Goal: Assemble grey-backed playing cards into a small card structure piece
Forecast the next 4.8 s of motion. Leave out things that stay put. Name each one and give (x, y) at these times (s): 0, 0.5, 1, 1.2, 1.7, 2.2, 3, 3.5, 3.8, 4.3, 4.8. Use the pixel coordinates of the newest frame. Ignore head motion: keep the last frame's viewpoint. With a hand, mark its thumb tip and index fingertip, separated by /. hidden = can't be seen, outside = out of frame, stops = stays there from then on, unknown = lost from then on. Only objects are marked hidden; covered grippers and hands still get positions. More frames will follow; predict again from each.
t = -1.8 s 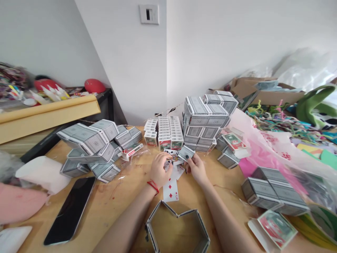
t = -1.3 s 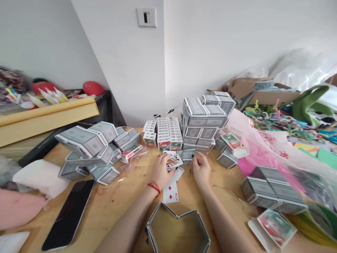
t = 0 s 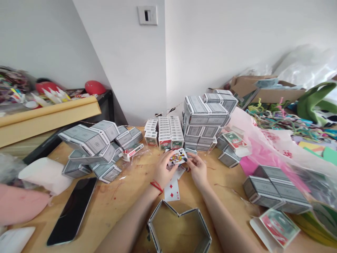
folded spade playing cards with queen face: (177, 158) (180, 159) (182, 159) (178, 158) (178, 159) (180, 160) (179, 165) stops
left hand: (177, 164)/(175, 152) (173, 162)/(173, 155) (173, 162)/(173, 163) (169, 159)/(169, 160) (176, 165)/(174, 169) (178, 167)/(176, 173) (171, 161)/(172, 159) (171, 160)/(169, 166) (171, 160)/(168, 168) stops
right hand: (186, 159)/(187, 154) (191, 157)/(189, 156) (191, 156)/(191, 158) (187, 158)/(188, 161) (187, 158)/(187, 158) (187, 158)/(185, 162) (183, 161)/(184, 165) (182, 163)/(183, 164) stops

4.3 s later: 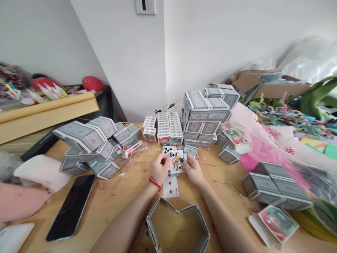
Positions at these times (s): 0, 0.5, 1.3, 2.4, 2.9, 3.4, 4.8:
left hand: (170, 157)/(167, 165) (171, 157)/(167, 165) (171, 157)/(167, 166) (172, 159)/(174, 163) (171, 160)/(173, 164) (175, 161)/(176, 164) (179, 162)/(172, 168)

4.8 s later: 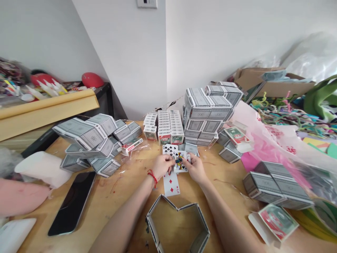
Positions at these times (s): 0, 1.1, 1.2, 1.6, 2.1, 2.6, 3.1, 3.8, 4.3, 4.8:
folded spade playing cards with queen face: (181, 162) (182, 157) (182, 157) (181, 158) (180, 160) (179, 161) (178, 161) (175, 163) (178, 156) (176, 154)
left hand: (179, 160)/(172, 166) (177, 161)/(174, 166) (177, 161)/(175, 166) (177, 161)/(172, 167) (176, 158)/(173, 170) (174, 158)/(171, 166) (174, 158)/(171, 165) (170, 156)/(168, 167) (174, 160)/(170, 165) (170, 156)/(171, 159)
right hand: (182, 159)/(184, 162) (184, 156)/(184, 156) (184, 156)/(185, 157) (183, 157)/(183, 157) (181, 158)/(181, 159) (180, 159)/(179, 158) (179, 159)/(179, 160) (177, 161)/(178, 166) (183, 156)/(181, 157) (180, 158)/(178, 159)

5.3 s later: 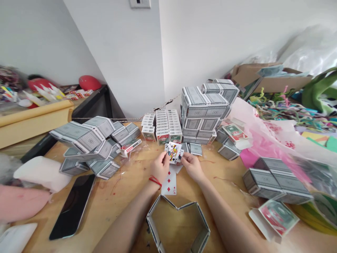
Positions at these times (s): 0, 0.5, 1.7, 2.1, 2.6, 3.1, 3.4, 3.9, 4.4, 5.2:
folded spade playing cards with queen face: (174, 153) (175, 153) (186, 155) (175, 153) (175, 153) (179, 155) (186, 155) (176, 154) (181, 158) (175, 153)
left hand: (168, 156)/(170, 155) (170, 157)/(172, 153) (181, 167)/(187, 160) (168, 154)/(170, 156) (168, 156)/(171, 151) (173, 160)/(177, 153) (178, 165)/(185, 159) (169, 157)/(171, 151) (175, 162)/(183, 156) (169, 157)/(172, 151)
right hand: (179, 158)/(175, 155) (179, 157)/(174, 154) (183, 160)/(182, 160) (178, 158)/(176, 155) (178, 158)/(177, 156) (179, 157)/(179, 157) (182, 159)/(182, 159) (179, 156)/(177, 154) (181, 155)/(181, 158) (180, 155)/(176, 155)

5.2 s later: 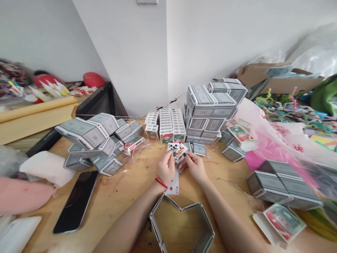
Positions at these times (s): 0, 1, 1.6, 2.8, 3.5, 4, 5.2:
folded spade playing cards with queen face: (179, 153) (179, 154) (182, 157) (178, 150) (180, 152) (188, 155) (181, 155)
left hand: (173, 156)/(175, 151) (173, 157)/(176, 152) (177, 161)/(182, 157) (171, 155)/(174, 150) (174, 157)/(177, 150) (183, 164)/(190, 155) (177, 156)/(179, 161)
right hand: (184, 155)/(180, 154) (184, 155)/(179, 155) (185, 155)/(182, 159) (178, 159)/(177, 163) (177, 160)/(178, 164) (184, 164)/(183, 166) (181, 158)/(184, 168)

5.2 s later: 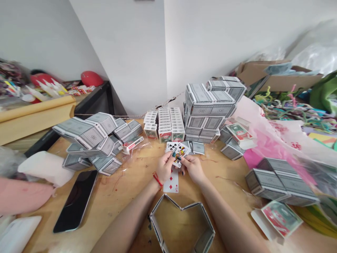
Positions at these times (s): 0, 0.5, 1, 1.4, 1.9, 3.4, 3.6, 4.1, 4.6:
folded spade playing cards with queen face: (180, 154) (171, 153) (172, 151) (173, 152) (174, 152) (179, 155) (180, 155) (181, 157) (182, 158)
left hand: (175, 155)/(178, 160) (183, 161)/(182, 158) (177, 155)/(179, 155) (178, 155)/(176, 151) (176, 155)/(175, 154) (178, 159)/(181, 157) (178, 160)/(182, 157) (177, 160)/(182, 156) (176, 158)/(179, 155)
right hand: (179, 157)/(183, 167) (175, 164)/(183, 176) (175, 162)/(178, 174) (178, 159)/(175, 165) (177, 163)/(177, 170) (184, 155)/(182, 155) (185, 154)/(183, 155) (186, 152)/(189, 153) (188, 153)/(188, 154)

